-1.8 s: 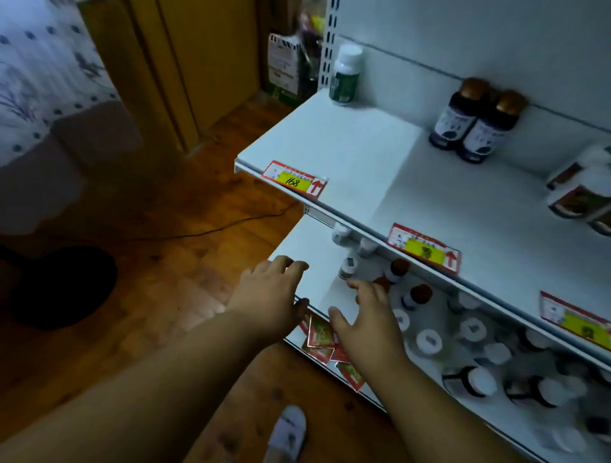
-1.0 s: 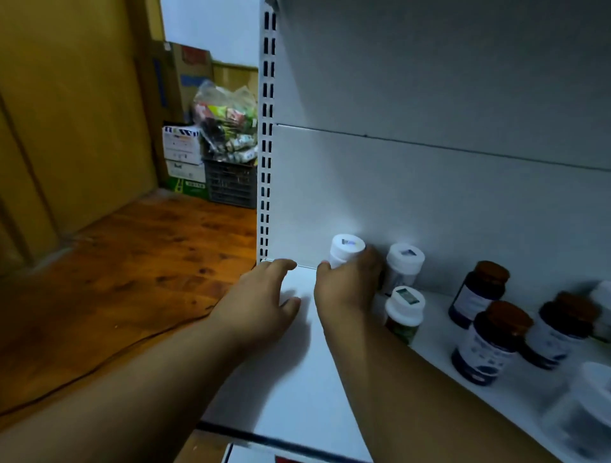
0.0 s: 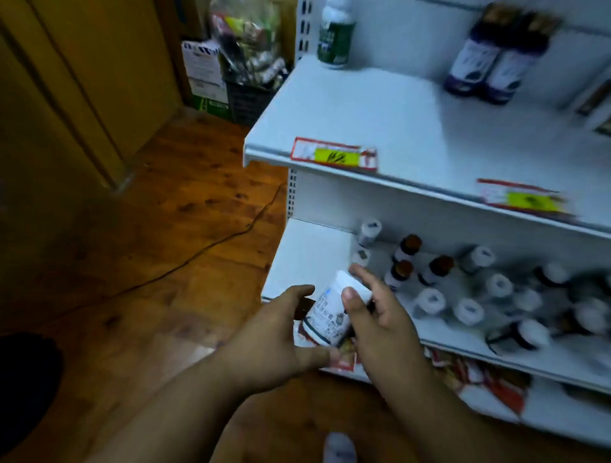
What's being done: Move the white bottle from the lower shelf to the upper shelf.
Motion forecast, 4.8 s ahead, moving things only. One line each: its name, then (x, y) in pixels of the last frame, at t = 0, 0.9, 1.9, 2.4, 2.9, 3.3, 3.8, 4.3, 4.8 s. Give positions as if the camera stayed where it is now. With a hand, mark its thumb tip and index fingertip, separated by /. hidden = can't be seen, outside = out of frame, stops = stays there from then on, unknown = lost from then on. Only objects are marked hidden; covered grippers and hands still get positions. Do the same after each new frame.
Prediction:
white bottle with pale label: (334, 308) hidden hidden outside outside outside outside hidden hidden

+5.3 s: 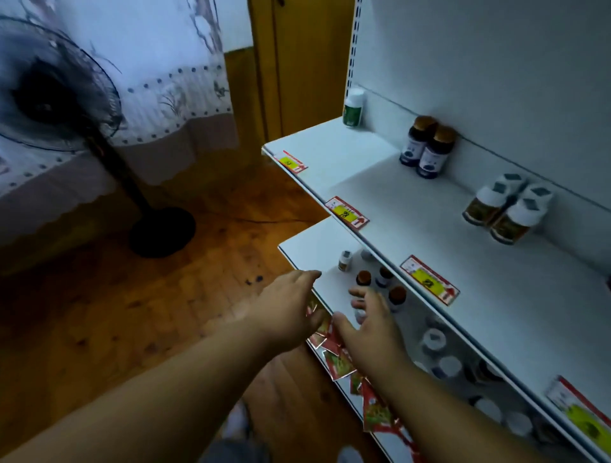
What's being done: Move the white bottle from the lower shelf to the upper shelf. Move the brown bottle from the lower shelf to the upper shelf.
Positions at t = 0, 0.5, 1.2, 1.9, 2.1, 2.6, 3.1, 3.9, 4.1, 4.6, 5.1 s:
white bottle with orange and green label: (345, 261) (345, 261) (309, 272) (281, 316) (382, 424) outside (475, 227) (468, 216) stops
left hand: (327, 308)/(322, 266) (300, 254)/(305, 235) (290, 268)/(292, 256) (254, 258)/(288, 300) (364, 334)/(398, 386) (583, 359)/(569, 348) (452, 236)/(451, 198) (438, 239)/(445, 200) (416, 251)/(425, 209) (299, 239)/(329, 213) (303, 252)/(320, 235)
right hand: (334, 311)/(347, 288) (318, 264)/(334, 264) (309, 261)/(317, 262) (273, 299)/(308, 293) (379, 416)/(426, 410) outside (463, 218)/(488, 208) (449, 221)/(487, 213) (420, 250)/(450, 233) (319, 249)/(344, 241) (303, 267)/(320, 264)

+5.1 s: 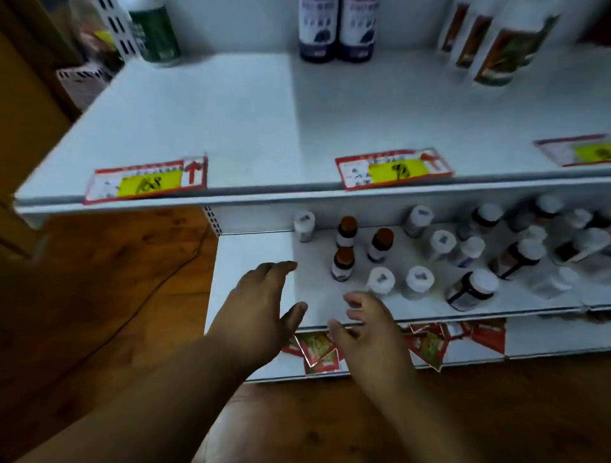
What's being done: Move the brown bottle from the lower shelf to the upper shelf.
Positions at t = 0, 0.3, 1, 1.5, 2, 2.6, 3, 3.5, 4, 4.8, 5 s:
white bottle with pale label: (304, 226) (304, 226) (294, 245) (375, 403) hidden hidden hidden hidden outside outside outside
left hand: (307, 303)/(296, 258) (294, 272)/(282, 246) (279, 260)/(272, 237) (357, 438)/(318, 333) unknown
right hand: (327, 320)/(339, 292) (313, 283)/(312, 263) (279, 247)/(298, 235) (400, 329)/(368, 323) unknown

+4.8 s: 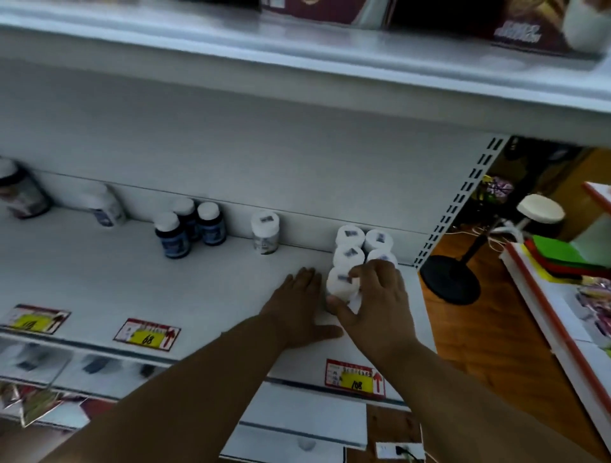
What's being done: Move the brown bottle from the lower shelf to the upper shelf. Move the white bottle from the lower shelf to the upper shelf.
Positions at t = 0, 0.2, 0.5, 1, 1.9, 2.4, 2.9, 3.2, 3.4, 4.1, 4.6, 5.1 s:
white bottle with pale label: (342, 288) (309, 302) (246, 329) hidden hidden hidden hidden hidden hidden hidden hidden hidden
left hand: (343, 325)/(322, 267) (296, 338)/(275, 268) (9, 396)/outside outside outside outside outside outside outside outside outside outside
right hand: (332, 301)/(350, 278) (294, 306)/(308, 282) (34, 347)/(52, 310) outside outside outside outside outside outside outside outside outside

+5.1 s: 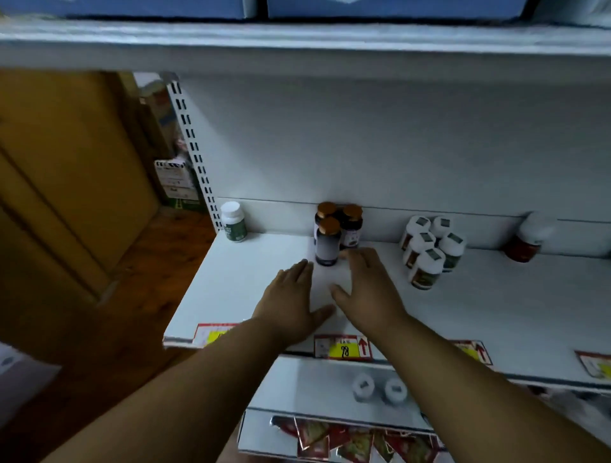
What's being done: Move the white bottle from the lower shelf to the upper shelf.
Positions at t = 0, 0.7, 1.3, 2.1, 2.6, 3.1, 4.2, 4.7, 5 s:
brown bottle with copper cap and purple label: (344, 339) (344, 339) (341, 341) (354, 419) (388, 455) (363, 277) (349, 241) stops
left hand: (336, 300)/(311, 255) (343, 434)/(343, 375) (331, 379)/(322, 347) (332, 426)/(328, 403) (350, 421)/(366, 411) (318, 276)/(321, 270) (320, 285)/(305, 256) (347, 415)/(335, 356) (365, 437)/(350, 388)
right hand: (332, 285)/(341, 252) (362, 426)/(369, 400) (335, 351)/(344, 327) (359, 392)/(358, 394) (387, 398)/(393, 418) (358, 242)/(379, 268) (350, 284)/(369, 260) (373, 406)/(382, 376) (390, 443)/(396, 417)

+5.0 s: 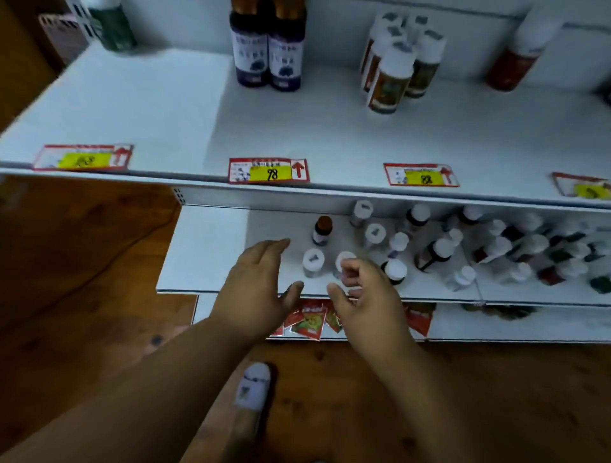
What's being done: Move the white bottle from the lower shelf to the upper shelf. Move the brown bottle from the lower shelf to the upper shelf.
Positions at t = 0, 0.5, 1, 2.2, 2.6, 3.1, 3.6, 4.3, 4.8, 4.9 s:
brown bottle with copper cap and purple label: (322, 230) (321, 232) (326, 241) (257, 64) (245, 55) (240, 55) (240, 55) hidden hidden hidden
white bottle with barcode label: (313, 263) (313, 263) (313, 263) (313, 263) (313, 263) (313, 263) (313, 263) (313, 263) (309, 293) (318, 304)
left hand: (302, 282)/(287, 236) (307, 246)/(298, 223) (321, 259)/(304, 223) (231, 110)/(210, 68) (260, 103)/(229, 59) (232, 121)/(207, 67) (290, 329)/(283, 276) (303, 283)/(298, 260) (283, 300)/(295, 290) (283, 313)/(297, 303)
right hand: (329, 283)/(339, 259) (321, 235)/(325, 210) (321, 238)/(334, 226) (237, 58)/(258, 44) (226, 56)/(254, 38) (245, 106)/(274, 92) (330, 322)/(339, 296) (314, 281)/(325, 264) (312, 285)/(317, 283) (322, 296)/(327, 284)

